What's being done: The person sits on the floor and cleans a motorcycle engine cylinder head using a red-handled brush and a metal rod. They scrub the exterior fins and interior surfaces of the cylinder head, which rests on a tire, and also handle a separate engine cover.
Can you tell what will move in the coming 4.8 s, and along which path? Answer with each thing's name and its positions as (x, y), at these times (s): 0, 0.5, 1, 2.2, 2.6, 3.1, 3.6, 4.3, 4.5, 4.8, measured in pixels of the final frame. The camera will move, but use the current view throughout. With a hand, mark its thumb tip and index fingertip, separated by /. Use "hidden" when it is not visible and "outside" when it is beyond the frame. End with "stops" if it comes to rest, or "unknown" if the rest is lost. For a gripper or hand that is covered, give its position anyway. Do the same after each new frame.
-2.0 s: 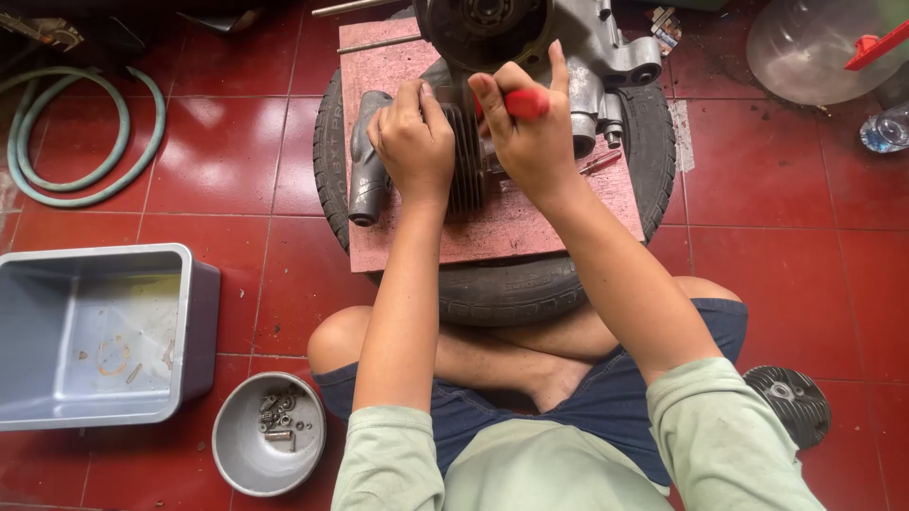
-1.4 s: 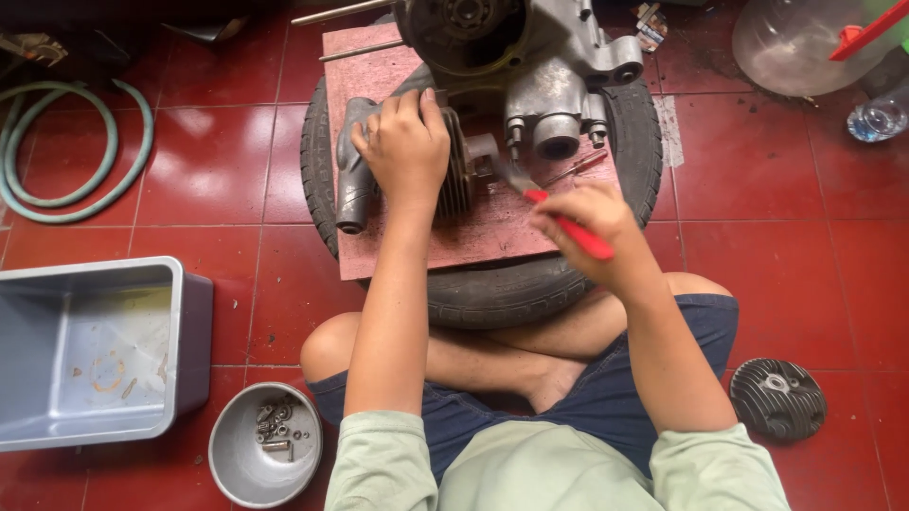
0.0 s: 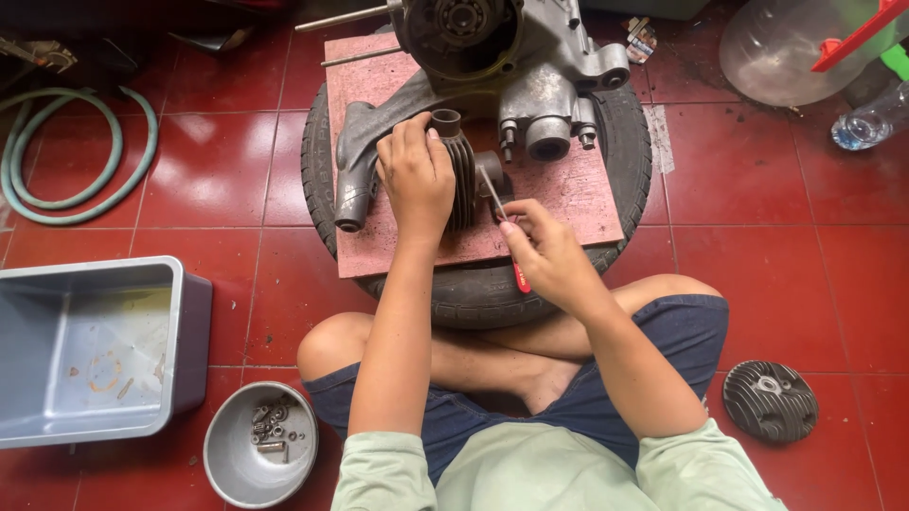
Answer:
red-handled screwdriver: (501, 210) (473, 190) (476, 206) (470, 211) (473, 209) (473, 203) (472, 211) (482, 204) (477, 211) (472, 206)
right hand: (509, 228)/(496, 211) (473, 201)/(466, 195) (478, 219)/(465, 209) (465, 222)/(468, 201) (474, 219)/(471, 197) (469, 210)/(485, 205) (465, 219)/(472, 220) (485, 213)/(473, 220) (480, 221)/(468, 226) (474, 216)/(465, 219)

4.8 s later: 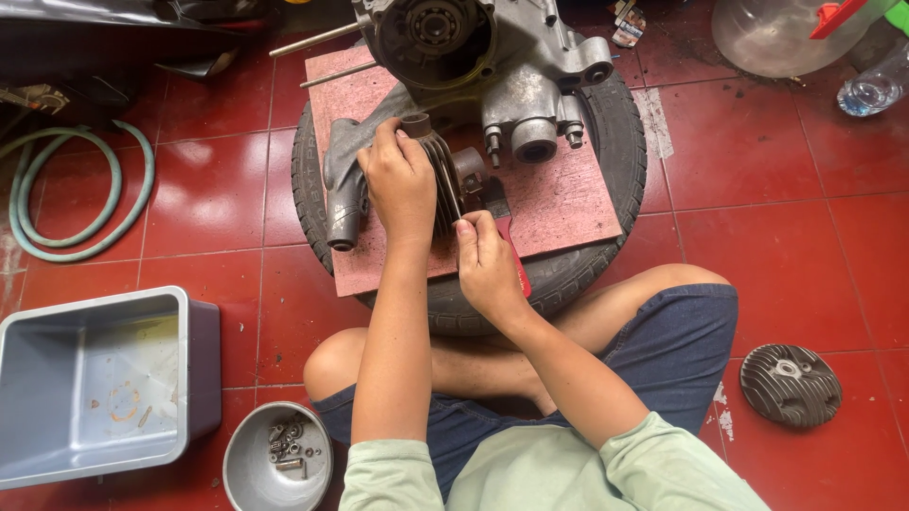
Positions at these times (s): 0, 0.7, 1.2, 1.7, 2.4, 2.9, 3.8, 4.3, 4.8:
red-handled screwdriver: (459, 214) (457, 216) (458, 207) (457, 207) (461, 179) (468, 206) (479, 233) (455, 210) (451, 209)
right hand: (463, 224)/(455, 228) (462, 225)/(449, 230) (461, 213)/(454, 220) (458, 216)/(462, 219) (462, 200)/(464, 195) (461, 214)/(464, 203) (478, 250)/(476, 230) (440, 222)/(443, 201) (445, 222)/(441, 214)

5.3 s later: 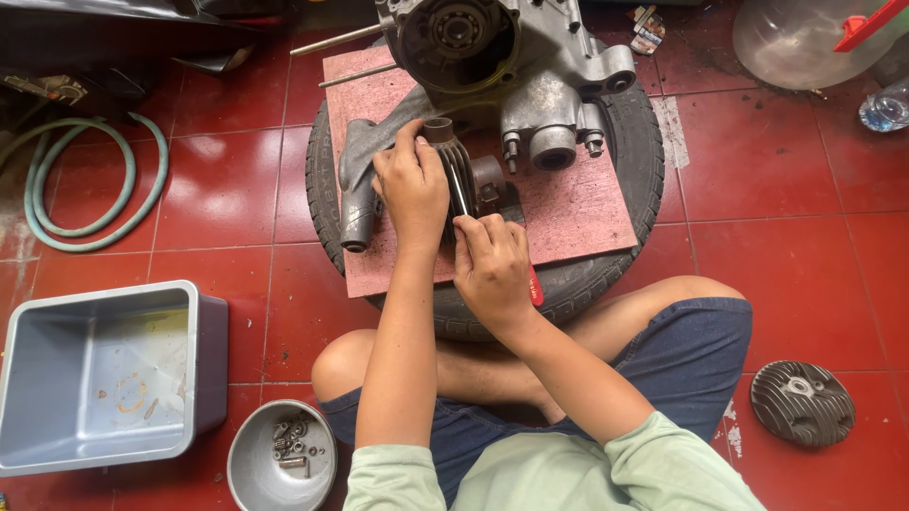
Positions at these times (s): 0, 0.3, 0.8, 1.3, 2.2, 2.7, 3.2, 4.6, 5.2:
red-handled screwdriver: (466, 213) (464, 213) (466, 216) (505, 235) (451, 141) (437, 106) (429, 78) (428, 61) (443, 58)
left hand: (423, 144)/(423, 125) (421, 144)/(422, 124) (418, 143)/(419, 125) (416, 139)/(420, 126) (426, 161)/(434, 133) (427, 163)/(432, 130) (423, 162)/(425, 134) stops
right hand: (458, 228)/(452, 220) (461, 230)/(452, 222) (463, 228)/(454, 219) (486, 256)/(495, 231) (435, 151)/(449, 150) (419, 115)/(423, 123) (413, 79)/(403, 77) (412, 56)/(409, 63) (426, 49)/(419, 58)

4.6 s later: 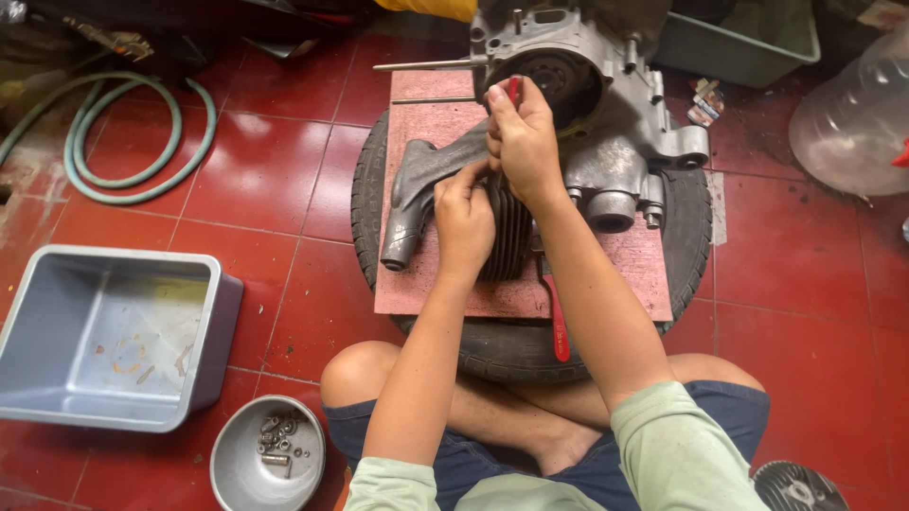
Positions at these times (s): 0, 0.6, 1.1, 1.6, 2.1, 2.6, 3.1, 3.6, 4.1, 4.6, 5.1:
red-handled screwdriver: (511, 99) (529, 100) (555, 101) (513, 133) (581, 121) (550, 215) (563, 258) (536, 245) (539, 255) (542, 278) (532, 269)
left hand: (477, 193)/(487, 165) (478, 189)/(492, 164) (475, 185)/(490, 164) (473, 191)/(493, 167) (471, 189)/(491, 162) (466, 185)/(485, 161) (463, 182)/(484, 162) (460, 184)/(483, 159) (462, 190)/(484, 163) (467, 194)/(490, 170) (470, 196)/(491, 171)
right hand: (496, 91)/(491, 98) (514, 88)/(504, 96) (542, 90)/(532, 105) (491, 121)/(495, 148) (583, 106)/(550, 128) (524, 213)/(527, 210) (547, 259)/(545, 243) (521, 237)/(525, 222) (527, 245)/(528, 233) (533, 271)/(531, 264) (529, 283)/(524, 269)

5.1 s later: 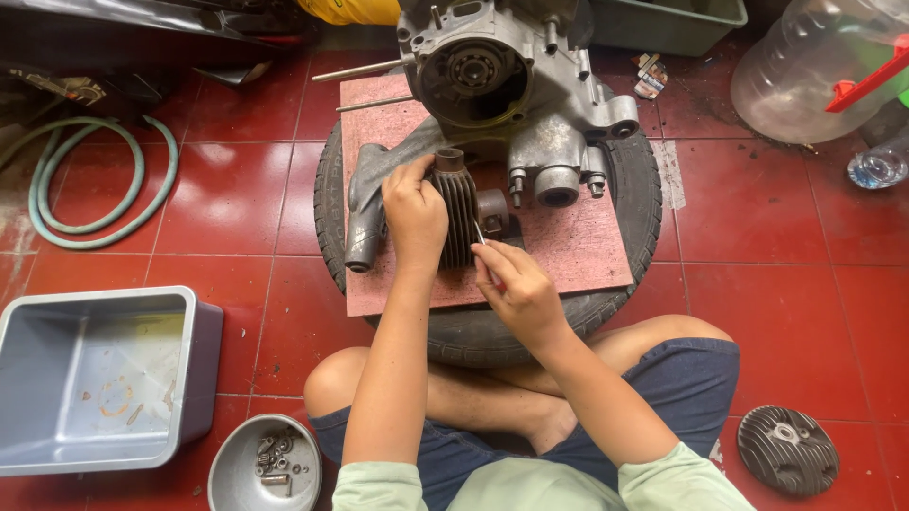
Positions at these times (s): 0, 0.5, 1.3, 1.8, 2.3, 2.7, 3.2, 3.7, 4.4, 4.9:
red-handled screwdriver: (484, 247) (483, 243) (489, 241) (496, 262) (482, 250) (490, 260) (487, 257) (484, 249) (476, 267) (475, 267)
right hand: (484, 262)/(476, 248) (481, 256)/(473, 245) (478, 256)/(472, 247) (480, 271)/(475, 266) (470, 260)/(464, 251) (483, 274)/(466, 276) (480, 269)/(463, 270) (480, 259)/(463, 259) (474, 278)/(458, 277) (475, 286)/(463, 283)

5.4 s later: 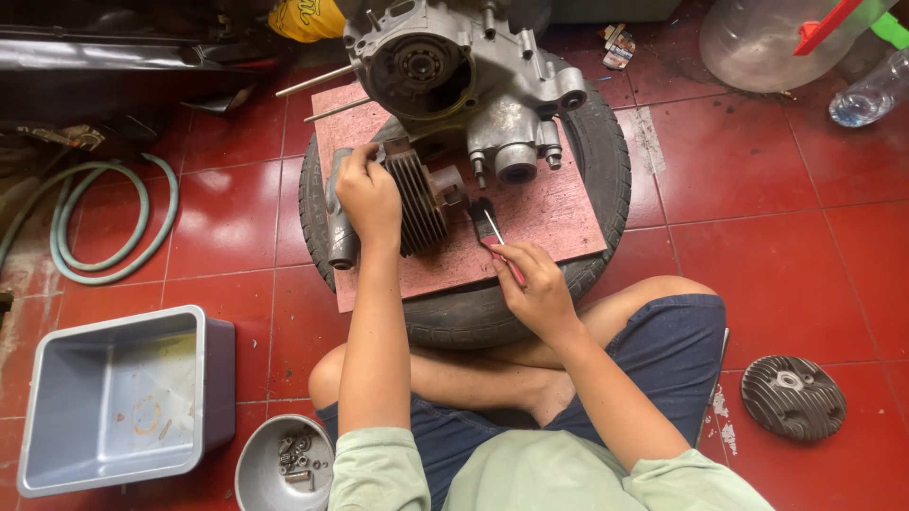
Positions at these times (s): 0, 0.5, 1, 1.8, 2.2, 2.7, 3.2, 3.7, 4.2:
red-handled screwdriver: (506, 248) (504, 244) (502, 243) (502, 220) stops
finned engine cylinder: (413, 200) (408, 201) (404, 195) (446, 262) (633, 294) (839, 474) outside outside outside
left hand: (369, 169)/(380, 149) (442, 222)/(379, 202) (437, 212)/(369, 194) (478, 283)/(410, 247) (645, 342)/(661, 286) outside outside outside outside
right hand: (494, 260)/(491, 249) (496, 255)/(496, 236) (493, 254)/(501, 231) (498, 254)/(496, 228) (620, 318)/(662, 271) outside/(836, 493) outside outside outside

